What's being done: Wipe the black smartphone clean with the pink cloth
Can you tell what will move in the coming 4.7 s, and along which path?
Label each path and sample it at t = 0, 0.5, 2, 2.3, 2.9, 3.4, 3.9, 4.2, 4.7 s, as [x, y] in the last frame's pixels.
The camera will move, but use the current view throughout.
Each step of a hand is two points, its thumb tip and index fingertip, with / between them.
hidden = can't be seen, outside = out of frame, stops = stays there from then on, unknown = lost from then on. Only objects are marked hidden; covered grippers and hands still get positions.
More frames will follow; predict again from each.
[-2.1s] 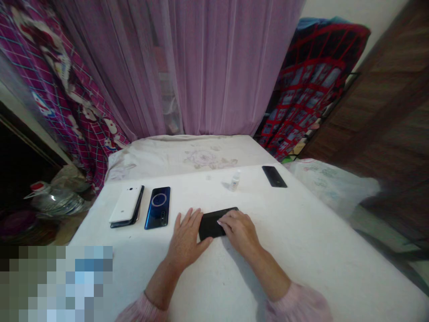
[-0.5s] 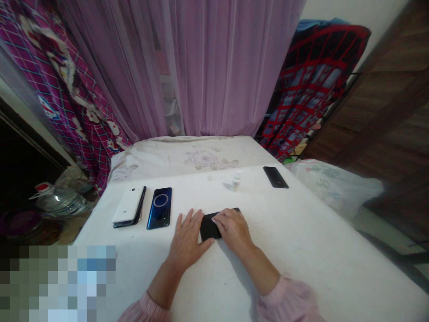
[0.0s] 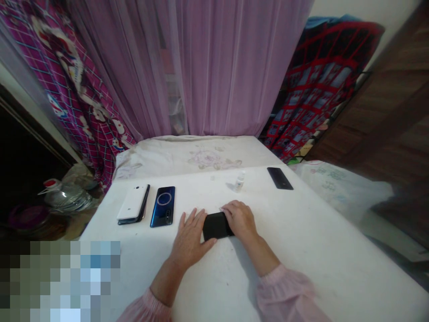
black smartphone: [220, 224] [216, 235] [219, 221] [219, 221] [219, 224] stops
small pink cloth: [223, 209] [228, 240] [236, 221] [223, 224] [221, 228] [221, 229] [223, 227] [238, 218] [238, 221]
left hand: [213, 238]/[208, 213] [201, 221]/[203, 214] [213, 234]/[208, 210] [212, 234]/[207, 208] [216, 240]/[208, 212] stops
right hand: [223, 209]/[221, 211] [232, 237]/[226, 240] [242, 222]/[234, 220] [228, 230]/[219, 227] [226, 229]/[220, 227] [226, 230]/[221, 228] [228, 228]/[221, 227] [244, 219]/[237, 218] [243, 222]/[237, 222]

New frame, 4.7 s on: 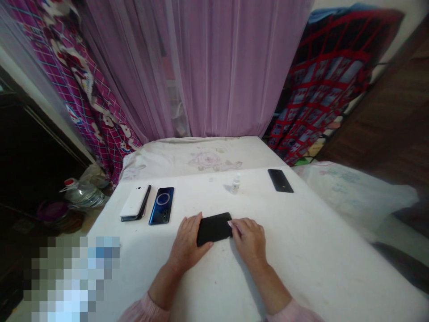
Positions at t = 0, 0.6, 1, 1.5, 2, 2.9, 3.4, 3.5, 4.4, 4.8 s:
small pink cloth: [231, 224] [229, 226] [231, 223] [229, 218] [228, 216] [210, 220] [211, 220] [215, 219] [228, 220] [231, 228]
right hand: [236, 225]/[230, 224] [233, 227]/[228, 226] [233, 224]/[228, 224] [232, 220]/[229, 220] [229, 217]/[226, 217] [212, 221]/[209, 221] [214, 222]/[211, 222] [219, 220]/[215, 221] [230, 220]/[226, 220] [233, 228]/[228, 229]

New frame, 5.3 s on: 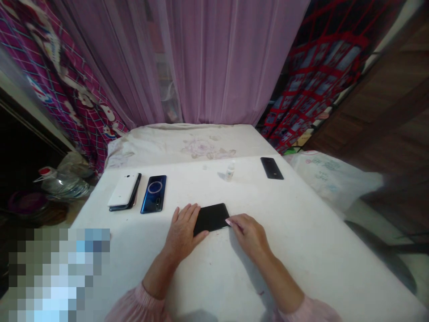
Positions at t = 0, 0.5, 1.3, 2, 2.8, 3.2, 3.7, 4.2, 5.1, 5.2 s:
small pink cloth: [229, 222] [227, 218] [223, 224] [219, 207] [222, 219] [205, 209] [213, 205] [219, 204] [209, 212] [218, 210]
left hand: [207, 228]/[201, 207] [208, 229]/[201, 206] [198, 231]/[195, 208] stops
right hand: [232, 221]/[226, 221] [228, 217]/[223, 217] [224, 226]/[218, 226] [221, 207]/[217, 208] [225, 218]/[220, 220] [209, 208]/[202, 210] [216, 206]/[210, 208] [223, 204]/[217, 205] [211, 212]/[206, 212] [220, 211]/[215, 210]

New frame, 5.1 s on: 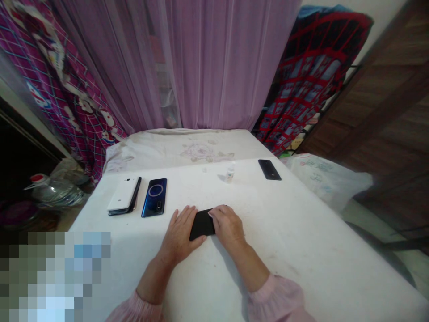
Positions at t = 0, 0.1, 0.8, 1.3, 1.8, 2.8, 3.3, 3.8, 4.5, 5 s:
small pink cloth: [211, 214] [220, 211] [231, 214] [232, 220] [219, 225] [221, 225] [230, 221] [223, 203] [224, 202] [203, 208]
right hand: [214, 214]/[208, 214] [223, 212]/[217, 212] [233, 215]/[228, 213] [235, 220]/[229, 219] [223, 227]/[217, 225] [224, 227]/[217, 225] [235, 223]/[229, 221] [225, 201]/[221, 202] [226, 201]/[221, 202] [205, 209]/[202, 210]

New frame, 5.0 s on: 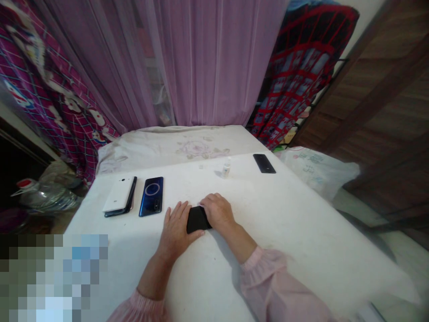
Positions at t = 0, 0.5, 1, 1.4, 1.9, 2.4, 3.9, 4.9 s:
small pink cloth: [201, 204] [230, 204] [208, 222] [214, 224] [229, 222] [225, 204] [229, 209] [208, 206]
left hand: [200, 229]/[192, 206] [199, 231]/[193, 205] [193, 231]/[193, 206] [194, 232]/[193, 207] [215, 239]/[213, 214] [218, 236]/[217, 216] [200, 229]/[194, 206] [202, 229]/[198, 207]
right hand: [202, 205]/[200, 206] [232, 204]/[227, 204] [210, 224]/[203, 223] [217, 228]/[208, 230] [233, 225]/[225, 224] [227, 203]/[222, 204] [231, 209]/[225, 211] [210, 208]/[204, 209]

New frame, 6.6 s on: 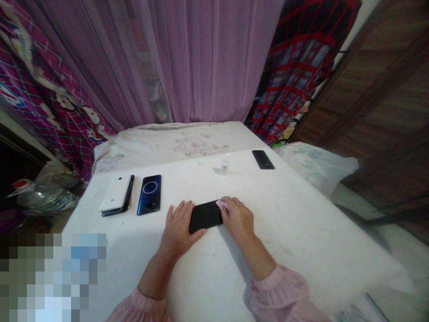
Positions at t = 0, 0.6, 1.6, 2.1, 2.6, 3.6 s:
small pink cloth: [222, 205] [225, 201] [214, 202] [227, 202] [226, 211] [231, 207]
right hand: [224, 206]/[220, 202] [227, 203]/[221, 202] [217, 206]/[210, 204] [231, 203]/[224, 202] [227, 213]/[222, 212] [234, 208]/[229, 207]

